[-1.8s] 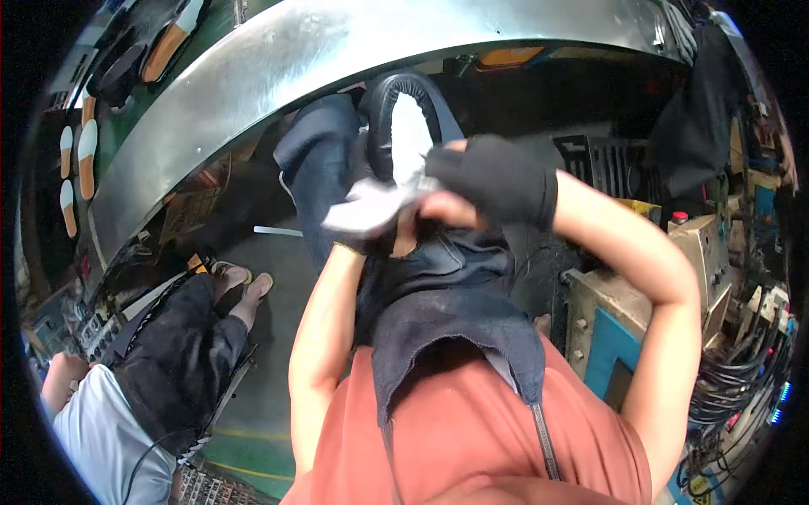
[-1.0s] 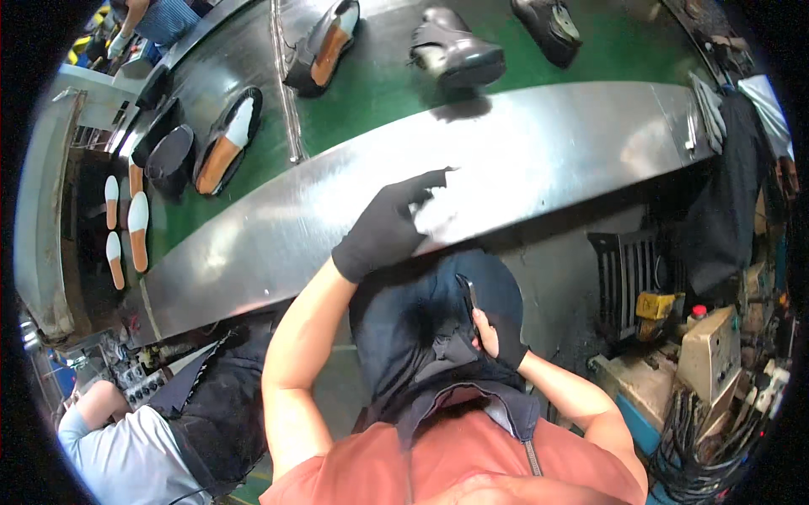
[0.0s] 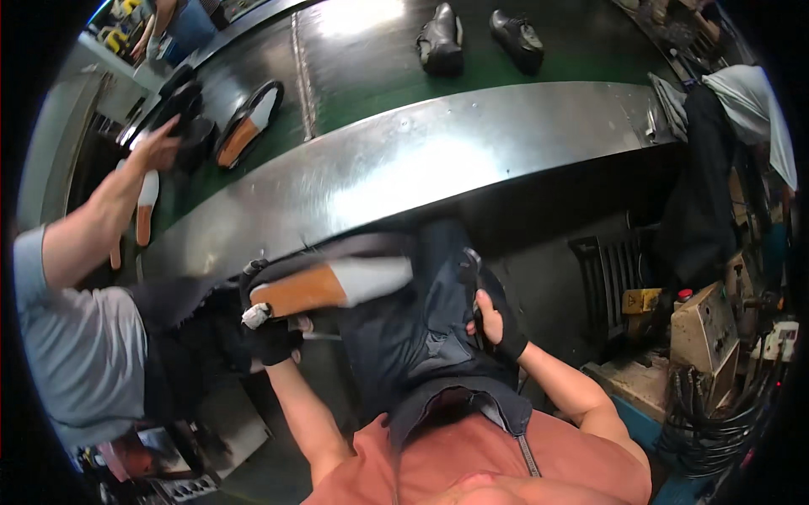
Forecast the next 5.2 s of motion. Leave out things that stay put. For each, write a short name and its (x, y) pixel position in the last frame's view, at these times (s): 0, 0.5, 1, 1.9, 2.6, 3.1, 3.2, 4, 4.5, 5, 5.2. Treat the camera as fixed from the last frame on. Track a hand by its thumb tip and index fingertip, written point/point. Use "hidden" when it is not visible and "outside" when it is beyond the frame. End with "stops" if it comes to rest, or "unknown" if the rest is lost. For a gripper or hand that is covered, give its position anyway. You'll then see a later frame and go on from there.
metal lasting pliers: (478, 280) (440, 336) (427, 336) hidden hidden (443, 286) (451, 284) (459, 294) (450, 341) (416, 328) (448, 311)
black leather shoe on a last: (331, 280) (404, 339) (392, 340) (408, 365) (431, 374) (418, 308) (419, 312) (419, 302) (419, 307) (426, 297) (419, 297)
left hand: (274, 286)/(276, 265) (396, 297)/(402, 284) (364, 292)/(399, 286) (392, 363)/(405, 331) (460, 412)/(410, 341) (424, 295)/(396, 277) (401, 298)/(403, 284) (419, 297)/(397, 275) (437, 352)/(401, 331) (433, 334)/(424, 324) (449, 342)/(423, 318)
right hand: (483, 290)/(467, 291) (454, 359)/(443, 370) (440, 337)/(413, 371) (448, 400)/(434, 378) (480, 430)/(464, 406) (446, 286)/(449, 312) (455, 279)/(459, 308) (474, 306)/(494, 294) (461, 349)/(477, 344) (437, 339)/(444, 332) (466, 329)/(470, 323)

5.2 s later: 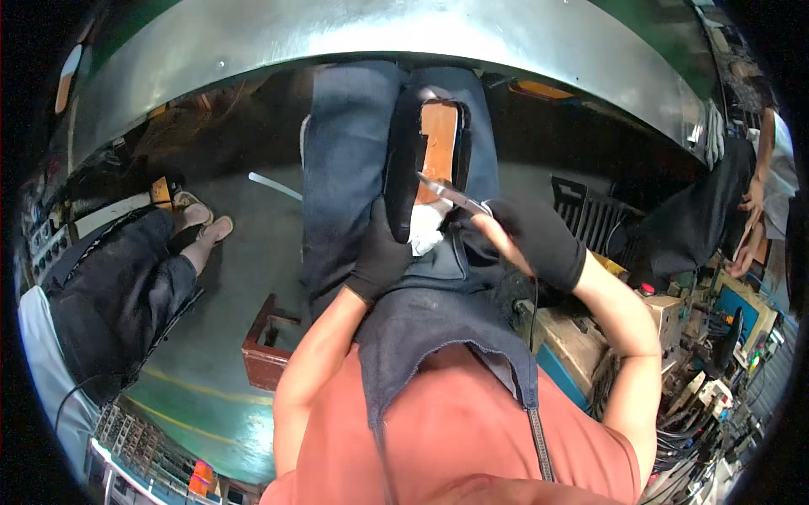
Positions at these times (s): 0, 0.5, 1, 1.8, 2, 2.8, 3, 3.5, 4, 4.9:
metal lasting pliers: (455, 198) (545, 231) (454, 211) (449, 176) (450, 184) (490, 204) (429, 232) (474, 231) (462, 158) (504, 204)
black leather shoe on a last: (430, 168) (371, 171) (433, 155) (430, 152) (428, 150) (420, 156) (424, 153) (412, 167) outside outside
black leather shoe on a last: outside outside outside outside outside outside outside outside outside (314, 170)
left hand: (436, 237)/(407, 197) (388, 176)/(346, 117) (421, 207)/(405, 166) (387, 129)/(424, 155) (406, 153)/(417, 154) (415, 152)/(414, 141) (429, 156)/(416, 133) (414, 152)/(418, 135) outside (277, 155)/(242, 91)
right hand: (474, 229)/(476, 223) (542, 258)/(527, 267) (477, 230)/(490, 230) (473, 175)/(453, 203) (480, 207)/(495, 194) (502, 229)/(502, 233) (464, 268)/(467, 249) (479, 244)/(458, 261) (475, 163)/(448, 200) (511, 220)/(471, 245)

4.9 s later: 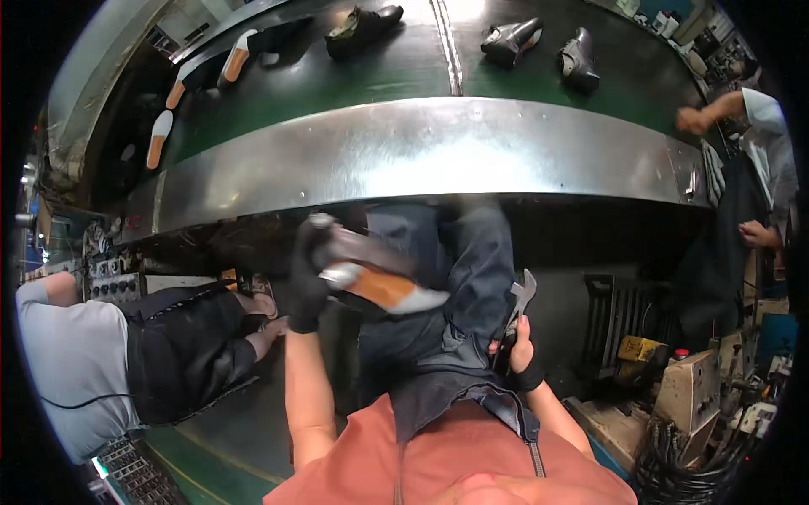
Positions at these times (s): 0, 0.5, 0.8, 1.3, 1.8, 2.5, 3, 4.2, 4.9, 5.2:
metal lasting pliers: (520, 303) (460, 293) (447, 282) hidden hidden (467, 288) (466, 269) (420, 399) (506, 320) (471, 307)
black leather shoe on a last: (377, 274) (444, 283) (441, 280) (442, 340) (440, 333) (454, 283) (438, 280) (447, 279) (458, 263) (469, 268)
left hand: (351, 266)/(329, 221) (412, 196)/(452, 222) (408, 208)/(448, 224) (437, 365)/(422, 300) (422, 305)/(439, 286) (448, 310)/(428, 283) (435, 270)/(419, 241) (452, 327)/(427, 303) (448, 293)/(432, 262) (453, 318)/(437, 285)
right hand: (525, 315)/(495, 339) (470, 312)/(455, 323) (454, 303)/(448, 322) (464, 407)/(457, 384) (462, 381)/(457, 357) (486, 299)/(502, 299) (490, 288)/(510, 280) (445, 406)/(450, 379) (516, 341)/(515, 351) (489, 319)/(504, 317)

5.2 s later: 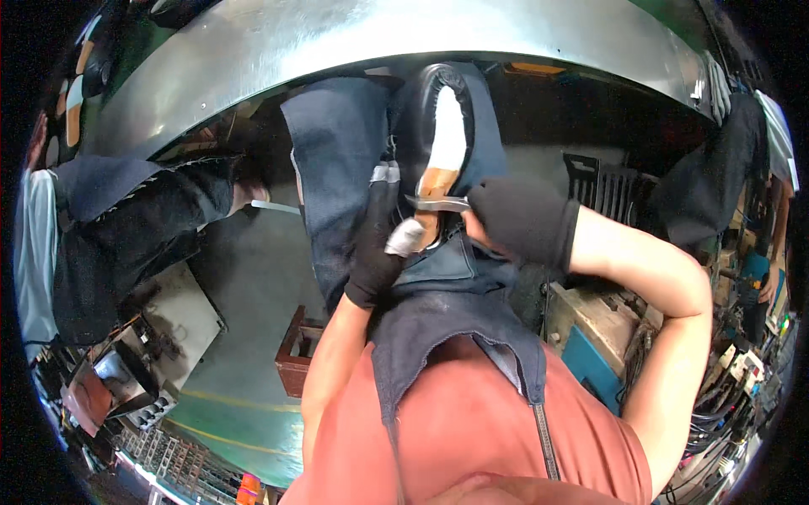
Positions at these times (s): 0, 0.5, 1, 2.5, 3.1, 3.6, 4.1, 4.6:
metal lasting pliers: (445, 205) (401, 272) (455, 174) (458, 214) (442, 137) (432, 137) (442, 149) (458, 142)
black leather shoe on a last: (437, 151) (393, 143) (427, 156) (394, 55) outside stops
left hand: (421, 219)/(396, 177) (400, 173)/(355, 147) (387, 141)/(416, 149) (363, 49)/(368, 34) outside outside outside outside
right hand: (471, 220)/(490, 215) (442, 271)/(460, 256) (478, 189)/(485, 214) (461, 230)/(459, 241) (446, 142)/(438, 151) (444, 139)/(438, 157) (449, 154)/(448, 189) (459, 160)/(449, 154)

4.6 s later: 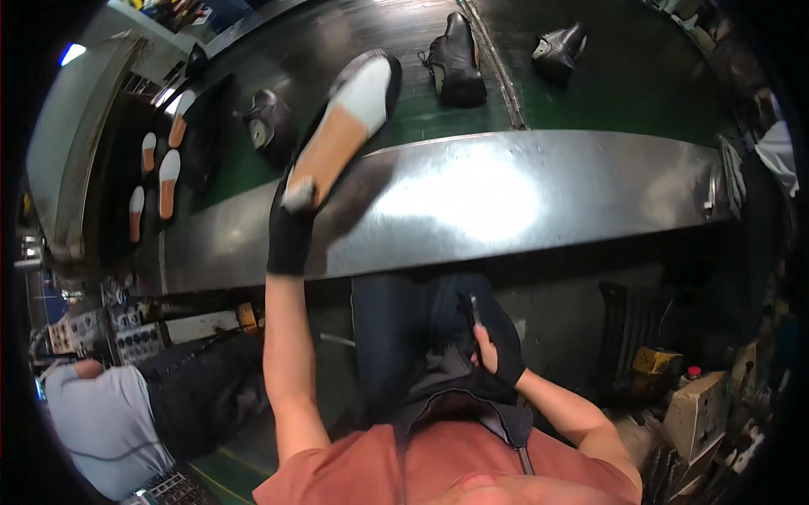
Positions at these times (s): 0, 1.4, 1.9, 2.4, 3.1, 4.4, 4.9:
metal lasting pliers: (477, 314) (422, 382) hidden hidden (434, 344) (440, 399) (394, 424)
black leather shoe on a last: (343, 129) (407, 366) (434, 399) (446, 399) (422, 350) (434, 348) (428, 338)
left hand: (305, 195)/(298, 171) (385, 359)/(419, 346) (387, 369)/(404, 343) (400, 367)/(423, 351) (417, 366)/(400, 344) (423, 398)/(414, 372) (419, 379)/(422, 367)
right hand: (476, 332)/(470, 323) (427, 399)/(432, 402) (457, 443)/(446, 424) (466, 426)/(453, 410) (443, 358)/(448, 371) (454, 408)/(472, 399) (423, 435)/(440, 414)

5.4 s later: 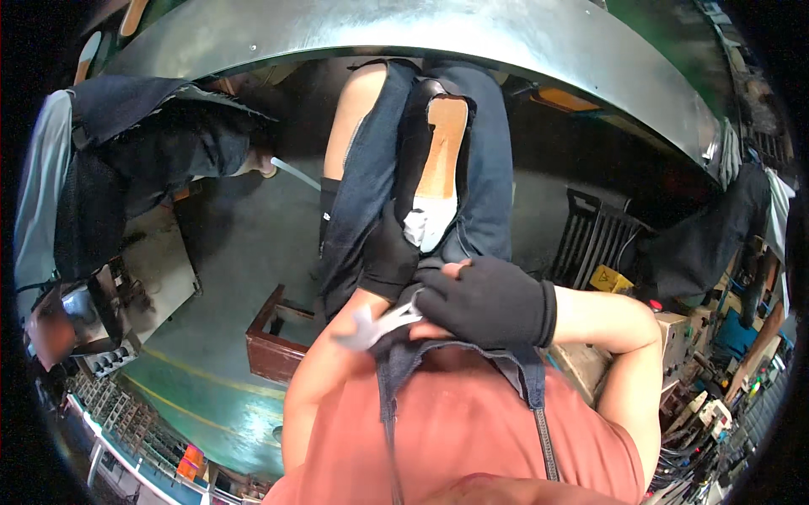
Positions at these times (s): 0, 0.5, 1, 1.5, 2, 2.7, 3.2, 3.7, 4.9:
metal lasting pliers: (389, 322) (494, 239) (503, 198) (486, 198) (469, 194) (411, 265) (448, 178) (442, 185) (503, 184)
black leather shoe on a last: (435, 167) (413, 215) (438, 152) (455, 139) (434, 146) (438, 148) (449, 149) (446, 150) outside
left hand: (434, 233)/(403, 205) (376, 281)/(346, 224) (427, 187)/(403, 142) (432, 172)/(403, 140) (406, 127)/(411, 113) (426, 138)/(420, 120) (453, 164)/(433, 121) (437, 186)/(416, 140) (404, 83)/(384, 71)
right hand: (431, 318)/(450, 290) (510, 258)/(516, 252) (516, 226)/(518, 236) (511, 208)/(525, 215) (491, 215)/(498, 213) (478, 239)/(490, 226) (501, 198)/(505, 186) (483, 203)/(491, 191) (505, 200)/(490, 224)

